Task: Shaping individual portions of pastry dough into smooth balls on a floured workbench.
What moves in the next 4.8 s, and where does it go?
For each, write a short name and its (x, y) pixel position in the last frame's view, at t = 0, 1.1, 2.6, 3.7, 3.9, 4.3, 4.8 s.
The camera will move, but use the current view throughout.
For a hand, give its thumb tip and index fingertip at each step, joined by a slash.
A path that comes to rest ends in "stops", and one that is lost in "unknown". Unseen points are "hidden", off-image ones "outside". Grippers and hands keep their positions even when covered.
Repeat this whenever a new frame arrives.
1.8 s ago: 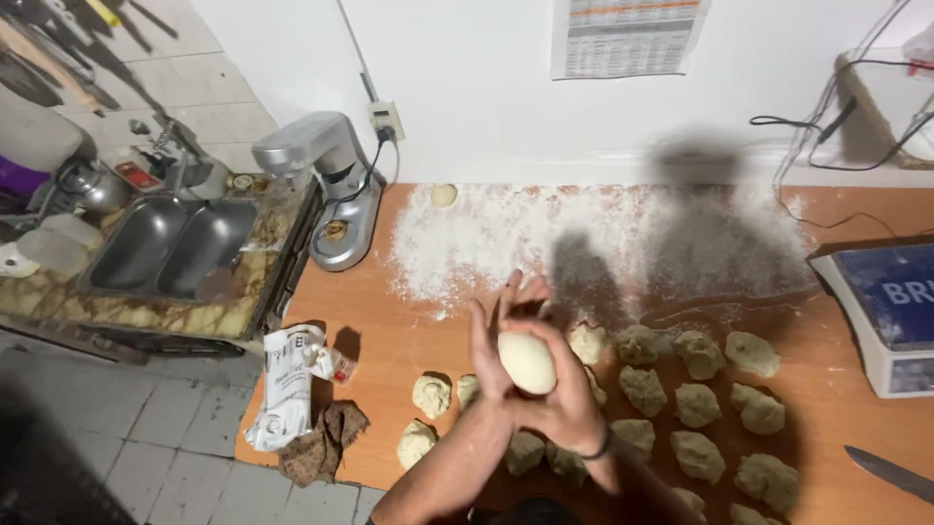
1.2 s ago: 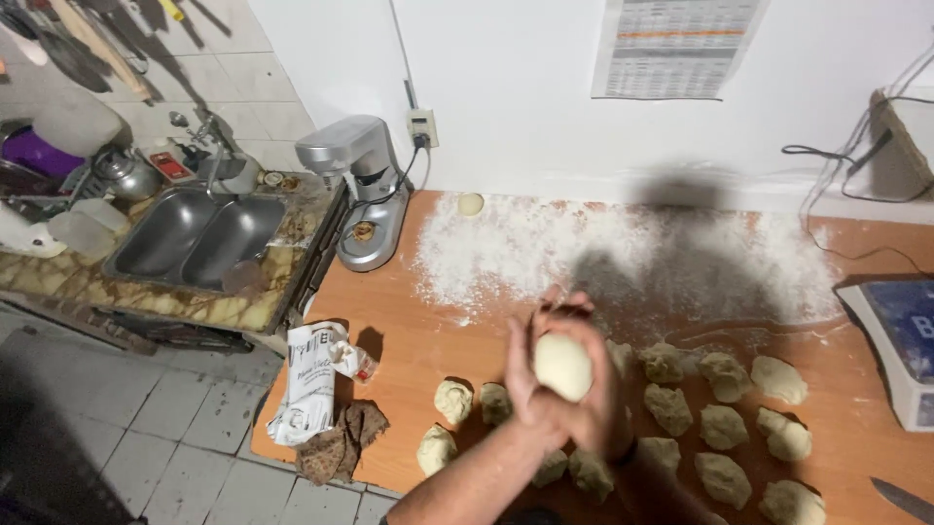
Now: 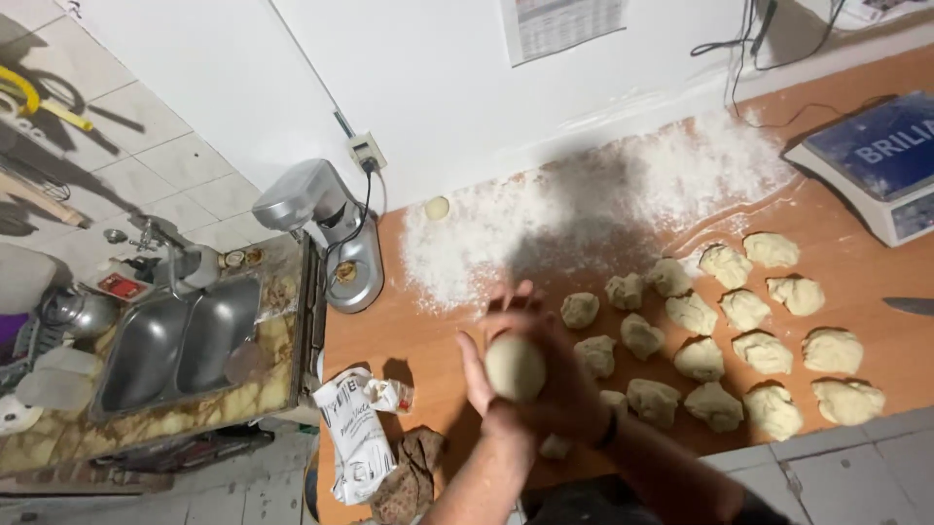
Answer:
smooth pale dough ball: (515, 366) (645, 274) (481, 340) (486, 201) (472, 194) stops
left hand: (451, 336)/(507, 285) (526, 279)/(554, 228) (471, 321)/(474, 297) (506, 443)/(465, 411) (512, 443)/(467, 417) (509, 440)/(466, 414) (505, 419)/(465, 396)
right hand: (492, 412)/(488, 329) (615, 355)/(590, 281) (532, 329)/(505, 323) (489, 229)/(503, 224) (482, 232)/(487, 203) (491, 227)/(483, 205) (506, 293)/(493, 275)

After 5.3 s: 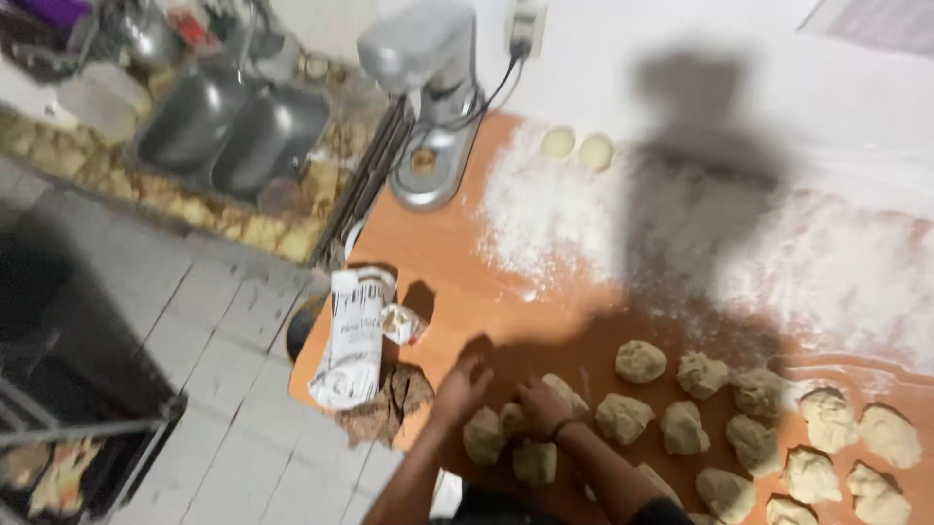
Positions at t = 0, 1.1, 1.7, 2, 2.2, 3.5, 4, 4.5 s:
pale dough portion: (515, 419) (627, 463) (741, 462) (696, 442) (725, 449) (595, 408) (655, 425) (674, 424)
left hand: (493, 371)/(481, 357) (597, 372)/(609, 369) (661, 367)/(658, 369) (657, 342)/(646, 361) (682, 353)/(680, 351) (599, 339)/(602, 346) (631, 330)/(626, 338) (635, 338)/(630, 343)
right hand: (514, 405)/(519, 396) (628, 387)/(628, 378) (727, 365)/(695, 362) (679, 364)/(661, 353) (727, 353)/(696, 348) (617, 365)/(611, 352) (639, 342)/(649, 331) (634, 346)/(635, 325)

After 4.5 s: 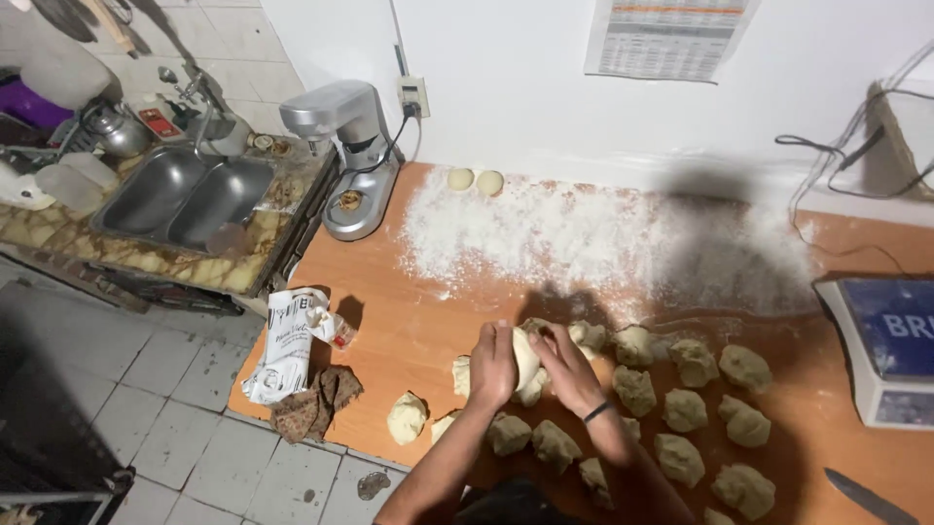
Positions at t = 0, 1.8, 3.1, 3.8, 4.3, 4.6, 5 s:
pale dough portion: (524, 359) (459, 342) (518, 346) (532, 342) (509, 357) (516, 351) (534, 331)
left hand: (514, 317)/(522, 331) (440, 296)/(478, 272) (473, 275)/(531, 247) (447, 287)/(510, 251) (446, 281)/(507, 240) (457, 283)/(519, 249) (465, 295)/(517, 258)
right hand: (525, 333)/(535, 324) (461, 352)/(475, 304) (480, 373)/(509, 312) (495, 370)/(523, 310) (477, 380)/(505, 315) (473, 387)/(506, 316) (485, 379)/(512, 324)

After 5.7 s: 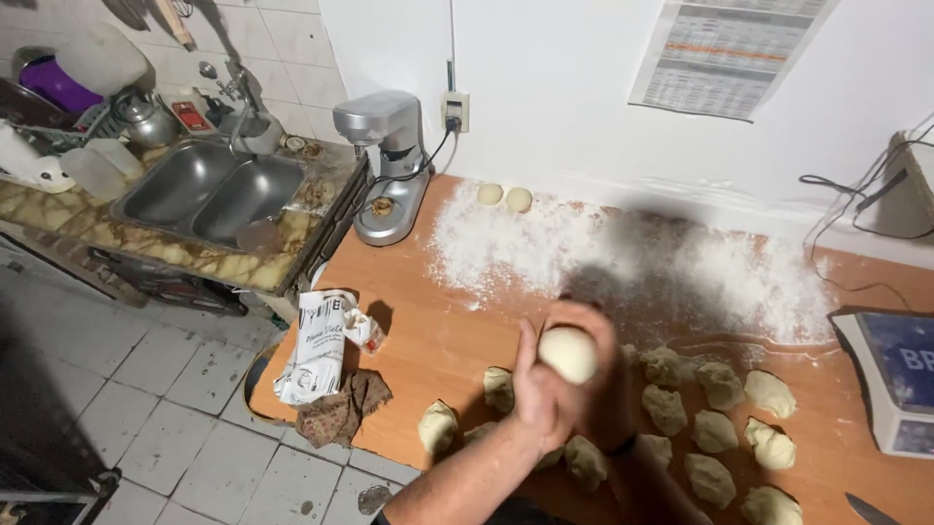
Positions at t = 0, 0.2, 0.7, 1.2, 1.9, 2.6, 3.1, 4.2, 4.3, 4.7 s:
pale dough portion: (568, 354) (544, 360) (473, 376) (462, 355) (527, 391) (606, 400) (509, 394) (517, 352) (524, 308) (554, 215)
left hand: (494, 311)/(552, 275) (484, 306)/(537, 274) (451, 297)/(508, 276) (431, 307)/(486, 277) (461, 324)/(529, 295) (505, 343)/(563, 307) (459, 327)/(510, 302) (432, 427)/(424, 404) (440, 435)/(431, 389) (445, 442)/(436, 393)
right hand: (551, 349)/(567, 318) (514, 398)/(542, 331) (456, 410)/(491, 332) (431, 412)/(462, 333) (488, 422)/(518, 360) (549, 422)/(578, 357) (482, 403)/(499, 354) (506, 366)/(514, 350) (519, 331)/(527, 341) (543, 242)/(561, 225)

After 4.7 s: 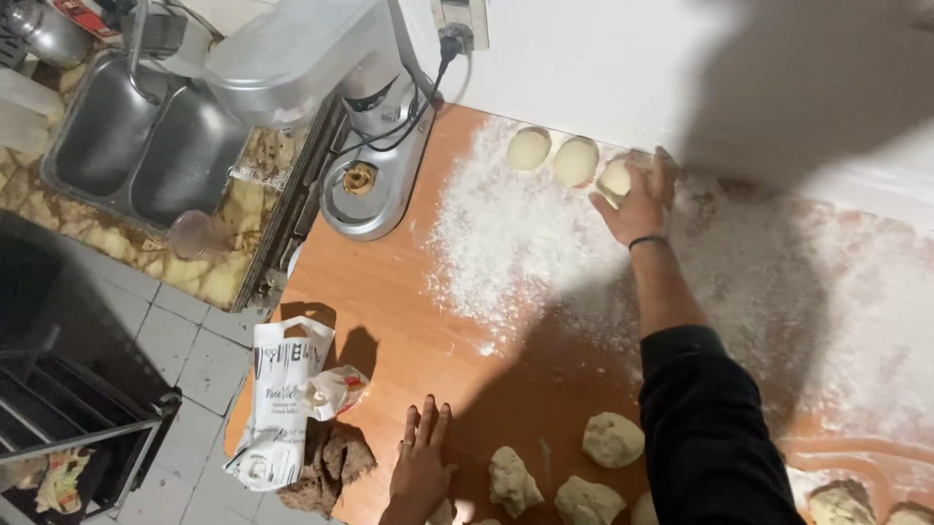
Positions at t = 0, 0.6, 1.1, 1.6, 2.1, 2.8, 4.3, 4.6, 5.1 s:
pale dough portion: (619, 176) (619, 176) (634, 192) stops
pale dough portion: (613, 439) (613, 439) (611, 468) outside outside outside outside outside outside
left hand: (455, 471)/(443, 411) (457, 474)/(445, 415) (459, 472)/(450, 414) (518, 473)/(537, 468) outside/(543, 521) (619, 505)/(621, 476) outside outside/(650, 523) outside/(632, 520)
right hand: (598, 199)/(630, 167) (631, 196)/(618, 167) (592, 455)/(626, 434) (553, 509)/(556, 483) outside/(568, 516) outside outside outside outside

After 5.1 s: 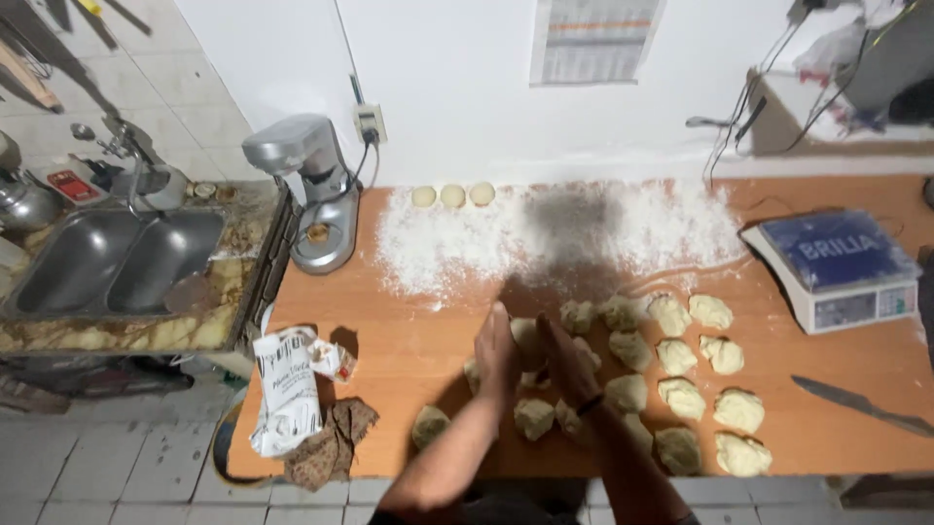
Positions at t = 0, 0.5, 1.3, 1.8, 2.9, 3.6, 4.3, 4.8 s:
pale dough portion: (527, 344) (543, 348) (560, 331) (539, 338) (571, 315) (585, 342) (565, 325) (576, 311)
left hand: (512, 307)/(520, 314) (534, 305)/(531, 313) (531, 306)/(540, 322) (522, 304)/(541, 294) (517, 268)/(582, 247) (514, 276)/(571, 237) (485, 270)/(533, 231) (516, 247)/(560, 212)
right hand: (545, 320)/(532, 337) (555, 322)/(546, 333) (576, 292)/(577, 302) (535, 337)/(541, 323) (533, 344)/(557, 286) (559, 373)/(573, 299) (543, 370)/(550, 298) (554, 349)/(567, 278)

